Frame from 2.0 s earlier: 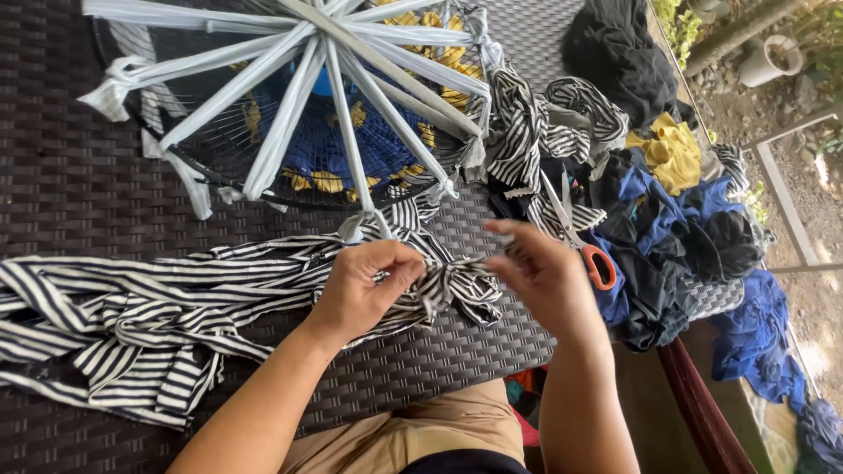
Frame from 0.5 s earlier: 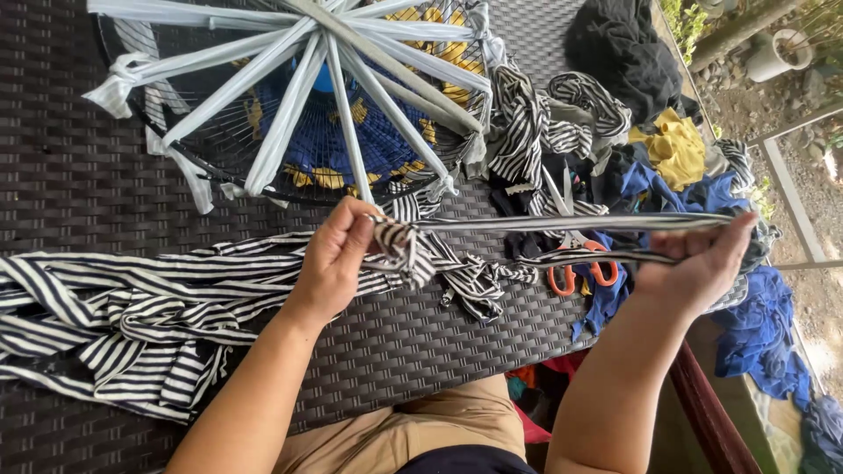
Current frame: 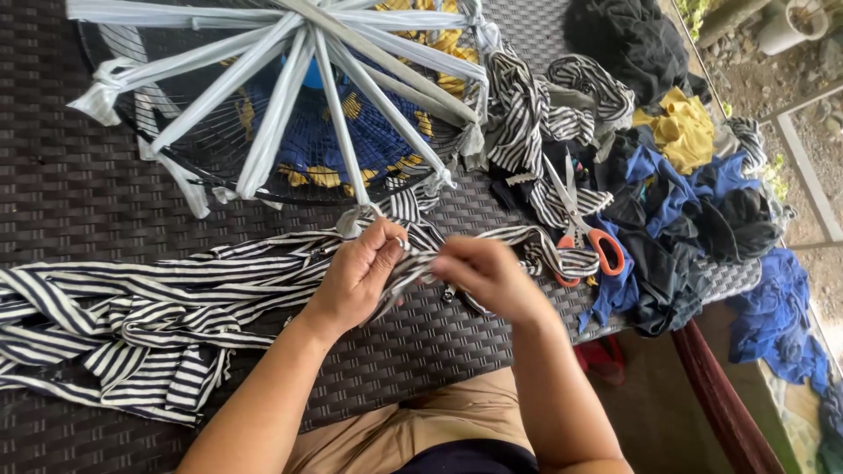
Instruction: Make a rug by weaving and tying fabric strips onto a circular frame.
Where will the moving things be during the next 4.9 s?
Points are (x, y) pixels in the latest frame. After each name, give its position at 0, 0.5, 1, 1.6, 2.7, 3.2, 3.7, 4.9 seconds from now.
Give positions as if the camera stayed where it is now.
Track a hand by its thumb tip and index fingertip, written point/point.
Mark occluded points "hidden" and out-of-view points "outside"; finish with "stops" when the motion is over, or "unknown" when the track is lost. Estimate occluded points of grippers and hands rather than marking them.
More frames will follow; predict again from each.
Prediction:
black-and-white striped fabric strip: (415, 267) (477, 240) (483, 233) (447, 258) (508, 262) (432, 315) (289, 354) (268, 326)
left hand: (401, 243)/(408, 246) (390, 231)/(404, 246) (421, 257)/(424, 255) (431, 276)/(436, 292) (498, 313)/(488, 206) (53, 349)/(60, 296) unknown
right hand: (451, 256)/(445, 254) (572, 216)/(581, 210) (559, 205)/(547, 217) (464, 240)/(472, 253) (544, 225)/(515, 209) (732, 202)/(710, 208) (469, 292)/(452, 288) (515, 285)/(522, 281)

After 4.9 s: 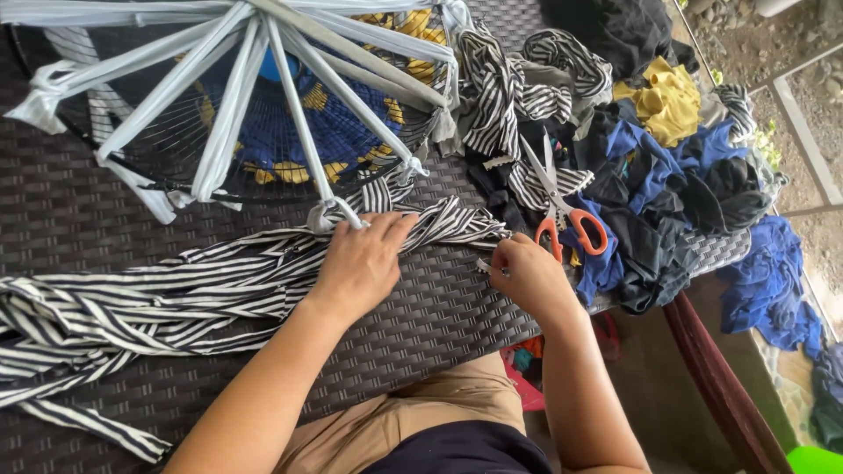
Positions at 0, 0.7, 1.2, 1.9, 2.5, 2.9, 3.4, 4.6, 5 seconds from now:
orange-handled scissors: (558, 204) (558, 204) (558, 204) (558, 204) (558, 204) (558, 204) (558, 204) (571, 231) (501, 291)
black-and-white striped fabric strip: (217, 336) (205, 316) (205, 316) (205, 316) hidden hidden hidden hidden hidden
black-and-white striped fabric strip: (490, 97) (502, 100) (542, 136) (497, 175) (433, 231) (434, 217) (434, 244) (330, 285) (319, 294)
left hand: (386, 252)/(409, 216) (420, 268)/(418, 249) (397, 240)/(385, 222) (435, 256)/(437, 230) (431, 279)/(400, 278) (431, 274)/(411, 259) (416, 251)/(412, 231) (359, 230)/(368, 228) (354, 235)/(352, 227)
right hand: (496, 270)/(503, 266) (512, 111)/(533, 108) (583, 131)/(573, 129) (478, 224)/(485, 228) (477, 308)/(478, 294) (467, 196)/(467, 175) (513, 206)/(515, 198) (578, 277)/(596, 272) (539, 325)/(502, 317)

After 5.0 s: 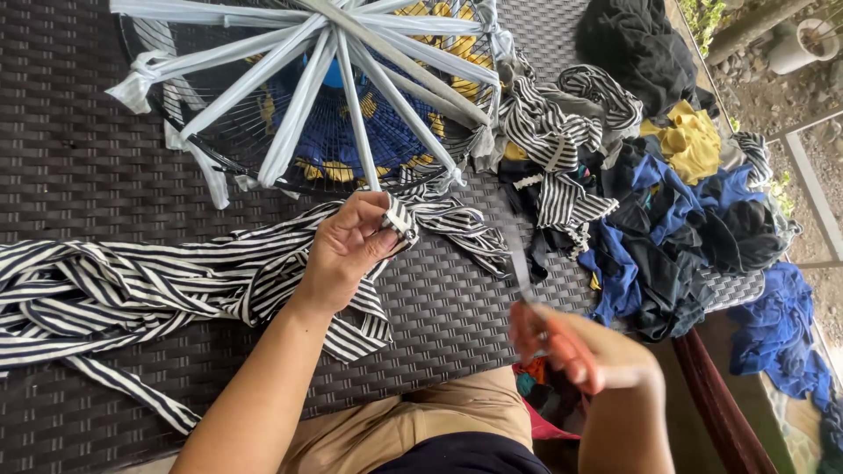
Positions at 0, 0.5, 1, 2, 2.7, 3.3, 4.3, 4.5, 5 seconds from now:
orange-handled scissors: (529, 303) (473, 309) (466, 302) (474, 316) (466, 315) (466, 307) (464, 309) (462, 305) (505, 268)
black-and-white striped fabric strip: (369, 287) (367, 292) (370, 302) (371, 302) (372, 313) (371, 315) (376, 312) (376, 312) (409, 297)
left hand: (394, 236)/(394, 228) (404, 246)/(398, 239) (416, 256)/(418, 250) (408, 243)/(410, 236) (421, 253)/(407, 254) (424, 254)/(413, 242) (429, 274)/(434, 269) (431, 281)/(437, 273) (440, 284)/(443, 281)
right hand: (565, 339)/(525, 330) (534, 361)/(488, 359) (516, 354)/(486, 354) (507, 372)/(469, 344) (493, 366)/(458, 341) (484, 348)/(472, 350) (510, 354)/(482, 365) (509, 350)/(476, 362) (481, 321)/(475, 307)

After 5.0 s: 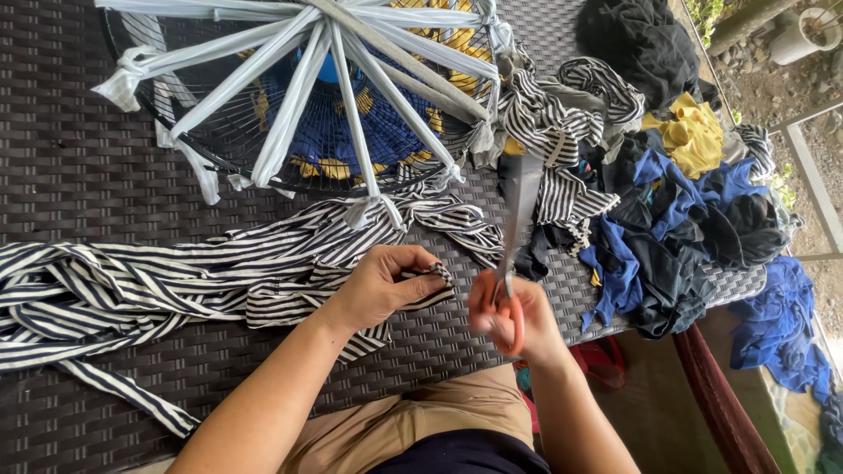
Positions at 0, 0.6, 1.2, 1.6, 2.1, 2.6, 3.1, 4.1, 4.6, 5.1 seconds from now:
orange-handled scissors: (507, 267) (605, 219) (532, 246) (599, 213) (540, 221) (548, 224) (530, 226) (545, 224) stops
black-and-white striped fabric strip: (408, 296) (423, 279) (433, 282) (319, 284) (268, 316) (294, 313) (301, 302) (307, 300) stops
left hand: (440, 283)/(443, 280) (445, 294)/(442, 281) (416, 266)/(413, 254) (156, 209)/(115, 191) (481, 266)/(470, 214) (454, 235)/(456, 247) (474, 251)/(467, 253) (478, 263)/(476, 253) stops
right hand: (481, 320)/(475, 306) (552, 245)/(558, 239) (483, 274)/(488, 268) (547, 232)/(558, 228) (491, 260)/(491, 249) (492, 259)/(493, 249) (486, 277)/(487, 257) (500, 264)/(495, 250) (489, 260)/(493, 251) (490, 259)/(496, 257)

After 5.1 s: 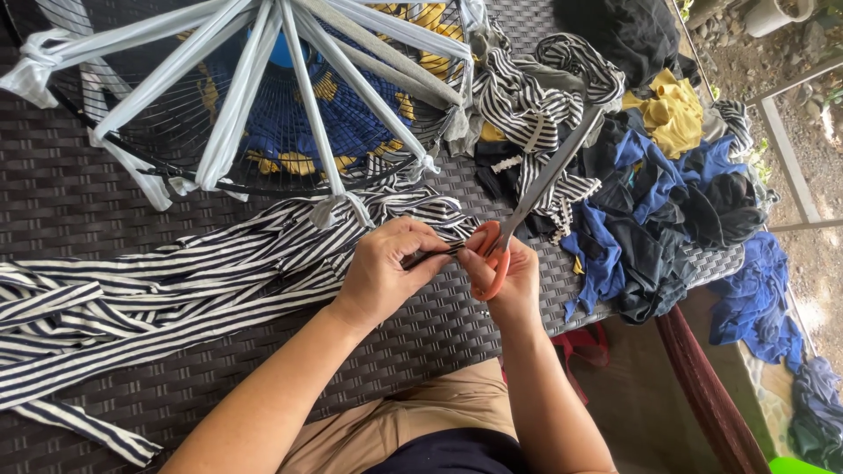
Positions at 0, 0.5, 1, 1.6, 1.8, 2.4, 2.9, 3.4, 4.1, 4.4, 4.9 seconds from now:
orange-handled scissors: (511, 222) (497, 222) (455, 254) (422, 306) (433, 303) (452, 300) (479, 288) (467, 283) stops
black-and-white striped fabric strip: (263, 308) (260, 310) (237, 313) (225, 316) (232, 315) (239, 315) (229, 316) (240, 323) (253, 316) (242, 319) (186, 339)
black-and-white striped fabric strip: (524, 108) (524, 108) (524, 108) (524, 108) (524, 108) (524, 108) (524, 108) (524, 108) (567, 127) (561, 121) (453, 255)
left hand: (446, 261)/(445, 248) (445, 259)/(434, 254) (420, 229)/(421, 229) (427, 241)/(428, 240) (426, 241)/(428, 240) (424, 238)/(426, 236) (335, 194)/(322, 198) (409, 227)/(397, 225) (415, 231)/(404, 229) (418, 237)/(407, 237) (445, 275)/(441, 247)
right hand: (461, 254)/(467, 252) (455, 262)/(457, 235) (492, 288)/(472, 279) (475, 333)/(481, 326) (476, 330)/(485, 328) (477, 327)/(486, 330) (492, 306)/(503, 277) (545, 143)/(568, 138) (593, 117)/(601, 122) (540, 93)/(548, 97) (427, 307)/(432, 302)

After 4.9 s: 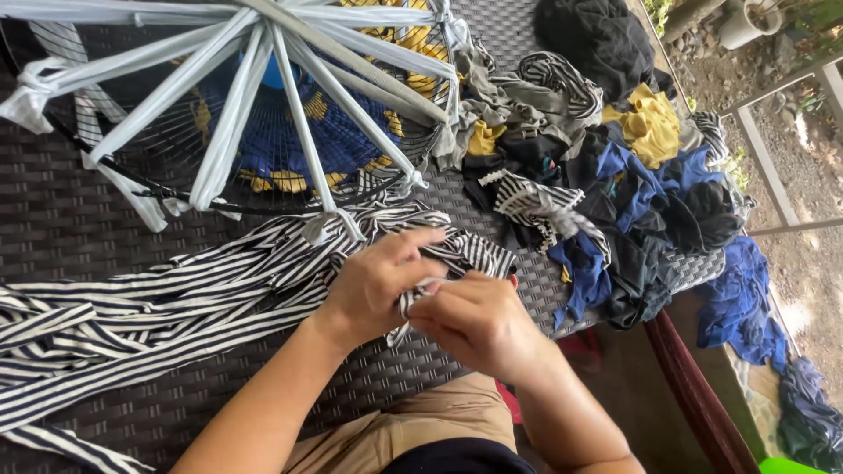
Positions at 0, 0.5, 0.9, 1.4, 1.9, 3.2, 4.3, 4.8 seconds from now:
orange-handled scissors: (454, 297) (454, 297) (454, 297) (454, 297) (454, 297) (460, 329) (472, 331) (483, 322)
black-and-white striped fabric strip: (441, 270) (464, 279) (414, 256) (277, 269) (89, 457) (215, 396) stops
left hand: (435, 289)/(431, 262) (398, 265)/(395, 273) (295, 228)/(302, 256) unknown
right hand: (419, 321)/(424, 316) (544, 262)/(542, 265) (531, 273)/(532, 273) (523, 264)/(524, 264) (442, 313)/(433, 291) (496, 379)/(466, 359) (489, 363)/(487, 368) (498, 352)/(482, 352)

